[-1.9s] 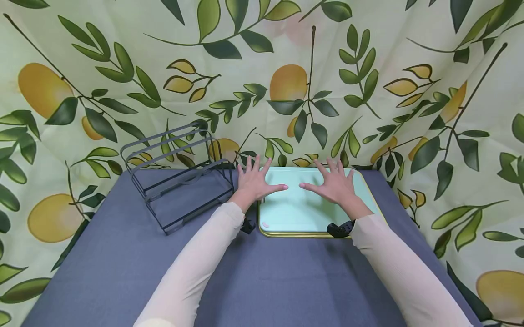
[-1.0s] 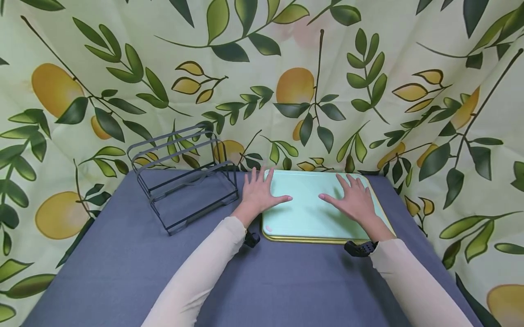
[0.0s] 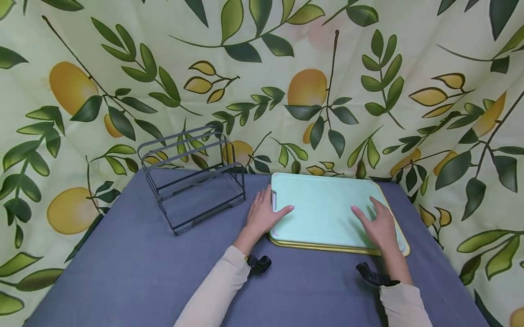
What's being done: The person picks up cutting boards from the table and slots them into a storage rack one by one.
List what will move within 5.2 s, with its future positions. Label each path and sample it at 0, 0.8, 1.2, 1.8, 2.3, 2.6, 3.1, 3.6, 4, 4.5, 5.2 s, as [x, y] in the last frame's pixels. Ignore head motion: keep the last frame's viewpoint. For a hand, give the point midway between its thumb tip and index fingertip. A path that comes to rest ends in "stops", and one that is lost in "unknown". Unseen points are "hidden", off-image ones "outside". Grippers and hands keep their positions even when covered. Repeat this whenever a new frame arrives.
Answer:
left hand: [283, 196] [283, 204] [282, 206] [282, 208] [282, 207] stops
right hand: [369, 203] [393, 214] [392, 216] [391, 218] [391, 218] [391, 218] [390, 218] [391, 219] [398, 219] stops

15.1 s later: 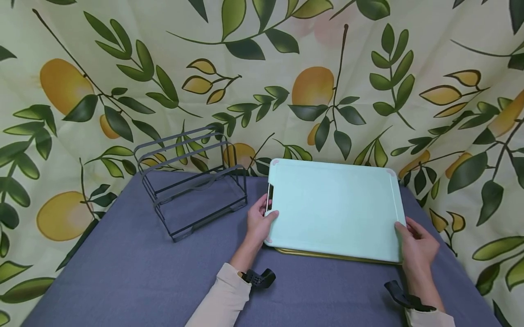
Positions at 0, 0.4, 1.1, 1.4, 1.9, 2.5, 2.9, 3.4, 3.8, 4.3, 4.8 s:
left hand: [274, 204] [274, 202] [272, 198] [272, 197] stops

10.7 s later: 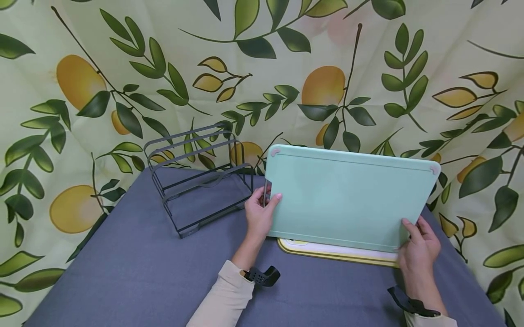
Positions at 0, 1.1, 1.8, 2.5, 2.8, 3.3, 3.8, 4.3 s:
mint green cutting board: [346, 199] [344, 200] [344, 195] [345, 187] [341, 184] [325, 182] [302, 180] [276, 177]
left hand: [280, 192] [279, 192] [276, 188] [271, 184] [266, 183] [250, 185] [227, 186] [201, 185]
right hand: [412, 214] [411, 215] [415, 211] [419, 203] [417, 198] [404, 191] [384, 184] [360, 173]

